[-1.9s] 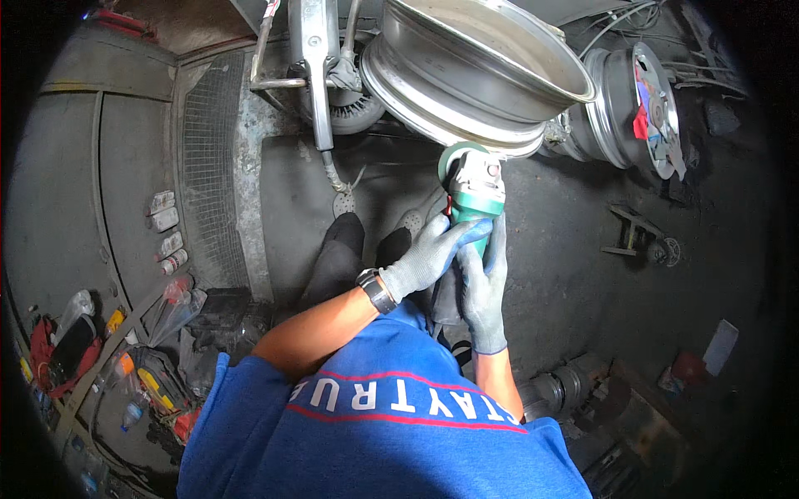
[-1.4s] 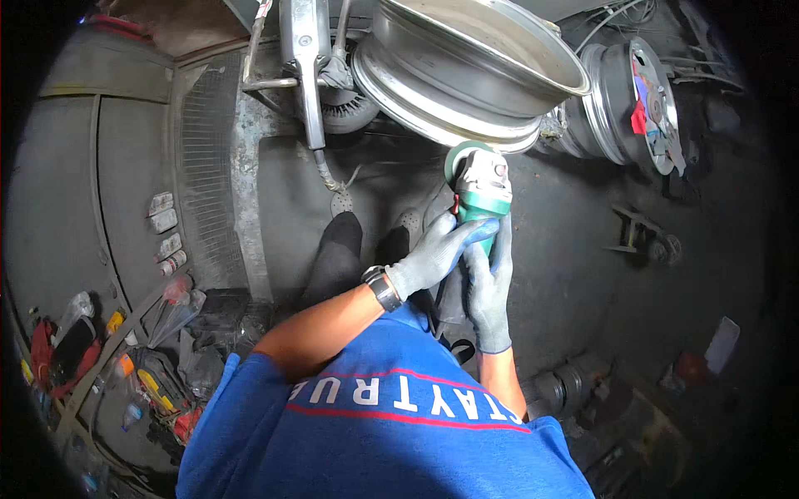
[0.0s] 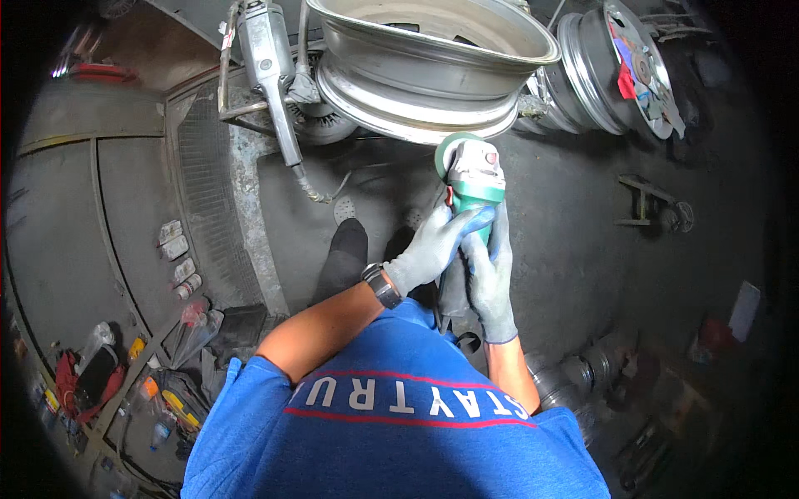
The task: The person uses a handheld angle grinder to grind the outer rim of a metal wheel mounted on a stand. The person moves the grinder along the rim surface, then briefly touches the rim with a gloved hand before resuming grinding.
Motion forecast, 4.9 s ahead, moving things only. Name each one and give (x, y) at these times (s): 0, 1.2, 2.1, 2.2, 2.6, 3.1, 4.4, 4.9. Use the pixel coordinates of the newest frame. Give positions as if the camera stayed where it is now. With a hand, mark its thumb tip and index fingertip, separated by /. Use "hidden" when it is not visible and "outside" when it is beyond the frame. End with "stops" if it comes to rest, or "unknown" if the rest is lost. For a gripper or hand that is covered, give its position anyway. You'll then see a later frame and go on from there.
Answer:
green and silver angle grinder: (474, 205) (468, 212) (479, 211) (490, 208) (468, 212) (469, 214) (495, 205) (491, 205)
left hand: (475, 214)/(483, 206) (466, 219)/(475, 208) (477, 219)/(482, 206) (485, 224)/(487, 205) (470, 221)/(473, 203) (475, 221)/(478, 202) (499, 217)/(497, 192) (489, 217)/(489, 199)
right hand: (466, 235)/(491, 193) (466, 244)/(495, 193) (479, 243)/(503, 192) (488, 239)/(508, 191) (474, 244)/(492, 189) (476, 247)/(494, 191) (499, 235)/(507, 187) (491, 235)/(503, 188)

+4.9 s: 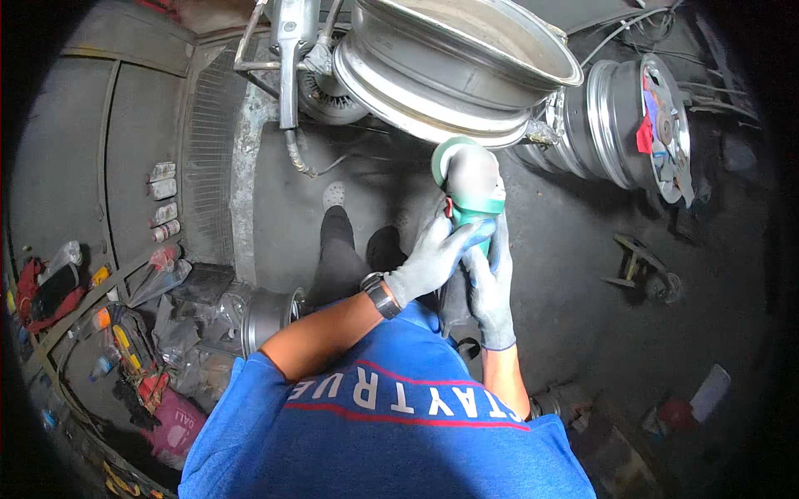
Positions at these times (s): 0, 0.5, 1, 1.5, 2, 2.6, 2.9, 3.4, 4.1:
green and silver angle grinder: (474, 217) (470, 218) (461, 216) (444, 213) (436, 209) (439, 212) (423, 208) (426, 210) (417, 208)
left hand: (469, 230)/(475, 213) (473, 228)/(480, 216) (462, 227)/(470, 212) (446, 223)/(458, 212) (440, 220)/(454, 207) (438, 230)/(449, 215) (426, 219)/(441, 206) (425, 220)/(440, 209) (412, 217)/(432, 211)
right hand: (465, 246)/(491, 204) (458, 245)/(485, 204) (447, 245)/(480, 205) (432, 243)/(467, 202) (422, 239)/(460, 199) (420, 239)/(462, 206) (406, 236)/(451, 201) (405, 237)/(449, 206) (398, 236)/(444, 198)

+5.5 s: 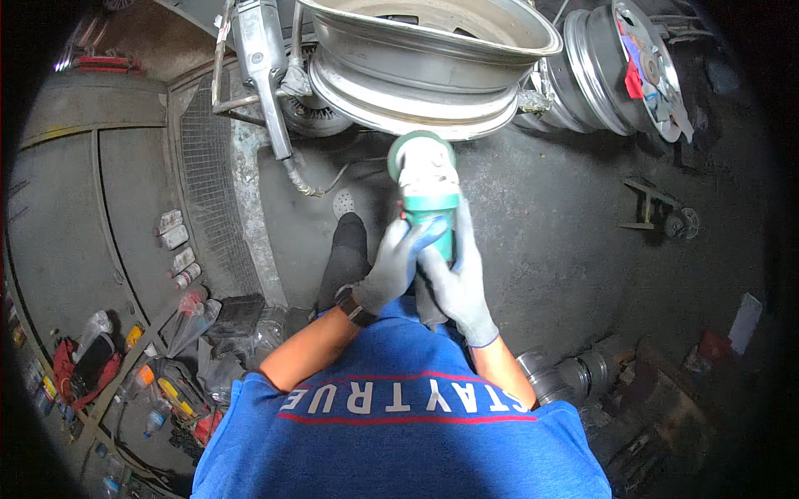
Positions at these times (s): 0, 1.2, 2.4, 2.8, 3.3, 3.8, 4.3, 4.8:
green and silver angle grinder: (431, 213) (444, 211) (434, 209) (475, 206) (425, 216) (490, 204) (457, 212) (479, 210)
left hand: (432, 223)/(444, 207) (445, 224)/(452, 203) (433, 218)/(446, 203) (472, 215)/(479, 195) (434, 224)/(443, 206) (487, 215)/(492, 194) (458, 221)/(465, 202) (478, 218)/(482, 198)
right hand: (430, 249)/(465, 195) (439, 246)/(471, 195) (427, 243)/(465, 192) (464, 236)/(491, 191) (429, 249)/(464, 188) (482, 233)/(504, 189) (459, 243)/(486, 188) (477, 242)/(497, 190)

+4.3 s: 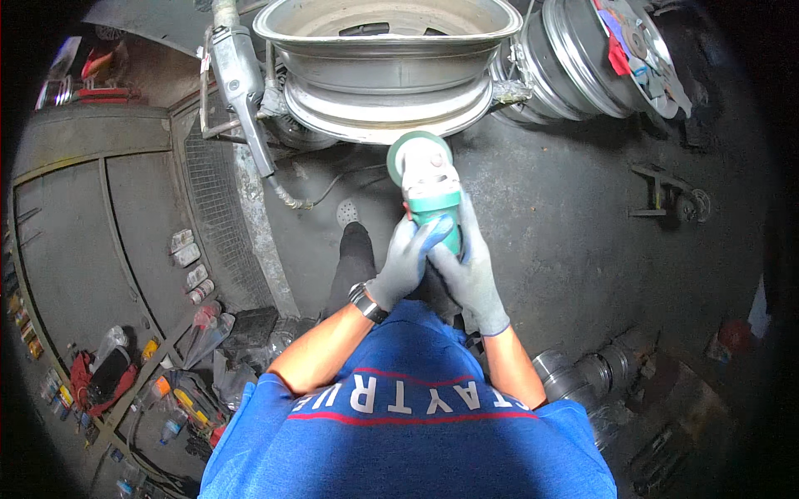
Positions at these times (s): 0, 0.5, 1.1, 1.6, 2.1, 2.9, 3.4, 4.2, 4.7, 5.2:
green and silver angle grinder: (436, 213) (461, 209) (457, 207) (442, 209) (416, 211) (400, 213) (402, 216) (409, 211) (430, 207) (436, 210)
left hand: (438, 222)/(446, 202) (459, 218)/(464, 197) (456, 218)/(458, 193) (448, 224)/(452, 200) (420, 221)/(432, 203) (401, 225)/(416, 204) (400, 227)/(416, 208) (410, 223)/(424, 203) (432, 227)/(444, 210) (436, 222)/(448, 209)
right hand: (438, 245)/(463, 186) (458, 242)/(478, 188) (452, 239)/(472, 188) (433, 239)/(461, 191) (409, 242)/(440, 192) (388, 245)/(427, 195) (382, 246)/(425, 196) (394, 243)/(431, 195) (415, 238)/(449, 195) (420, 240)/(454, 196)

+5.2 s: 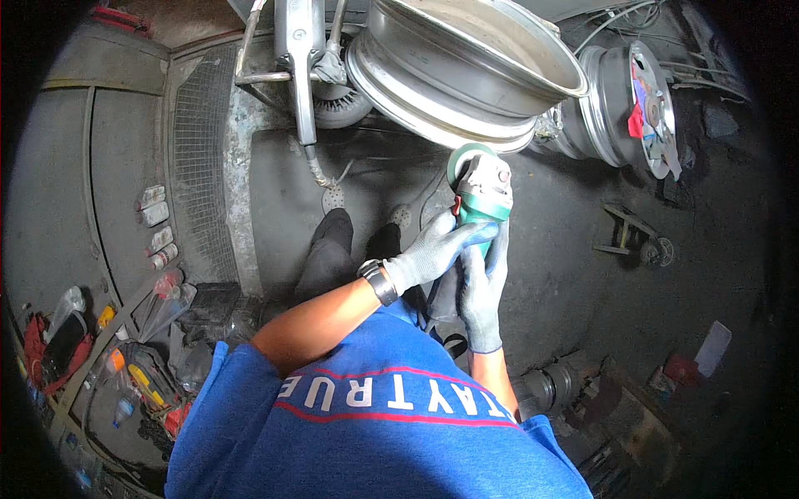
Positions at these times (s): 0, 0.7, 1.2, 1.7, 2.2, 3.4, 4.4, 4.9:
green and silver angle grinder: (479, 220) (483, 215) (497, 218) (482, 221) (460, 222) (472, 220) (480, 222) (476, 215)
left hand: (481, 231)/(485, 220) (483, 228)/(489, 216) (491, 227)/(494, 215) (478, 228)/(485, 213) (462, 228)/(468, 215) (474, 229)/(480, 213) (481, 228)/(485, 210) (472, 231)/(475, 214)
right hand: (464, 245)/(494, 210) (470, 243)/(499, 206) (488, 245)/(513, 209) (476, 250)/(504, 207) (461, 254)/(492, 204) (475, 251)/(501, 201) (481, 251)/(503, 206) (469, 248)/(493, 203)

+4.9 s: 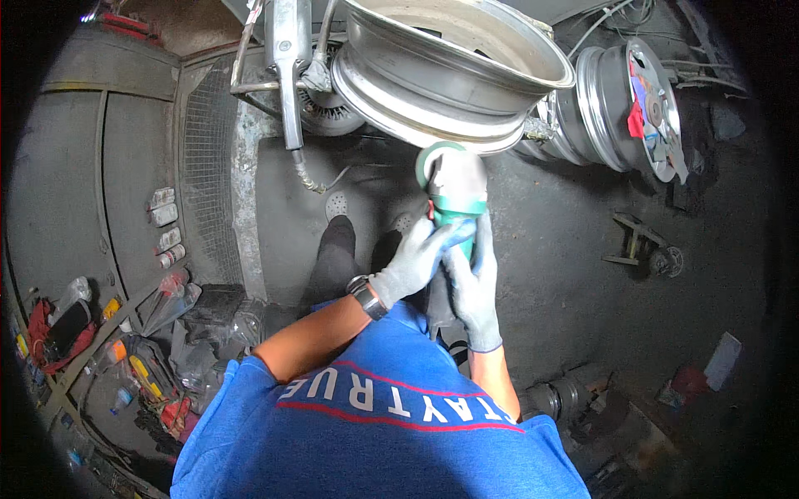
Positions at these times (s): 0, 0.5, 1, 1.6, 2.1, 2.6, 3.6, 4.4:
green and silver angle grinder: (457, 217) (463, 216) (465, 217) (441, 208) (445, 205) (447, 208) (437, 210) (469, 213)
left hand: (453, 233)/(459, 217) (470, 226)/(478, 217) (475, 222)/(484, 218) (452, 204)/(465, 209) (457, 205)/(470, 209) (453, 203)/(468, 210) (442, 203)/(457, 207) (478, 209)/(483, 216)
right hand: (447, 250)/(475, 204) (454, 244)/(480, 206) (456, 247)/(480, 204) (435, 235)/(464, 196) (435, 227)/(465, 196) (433, 233)/(467, 198) (429, 235)/(461, 199) (465, 237)/(488, 202)

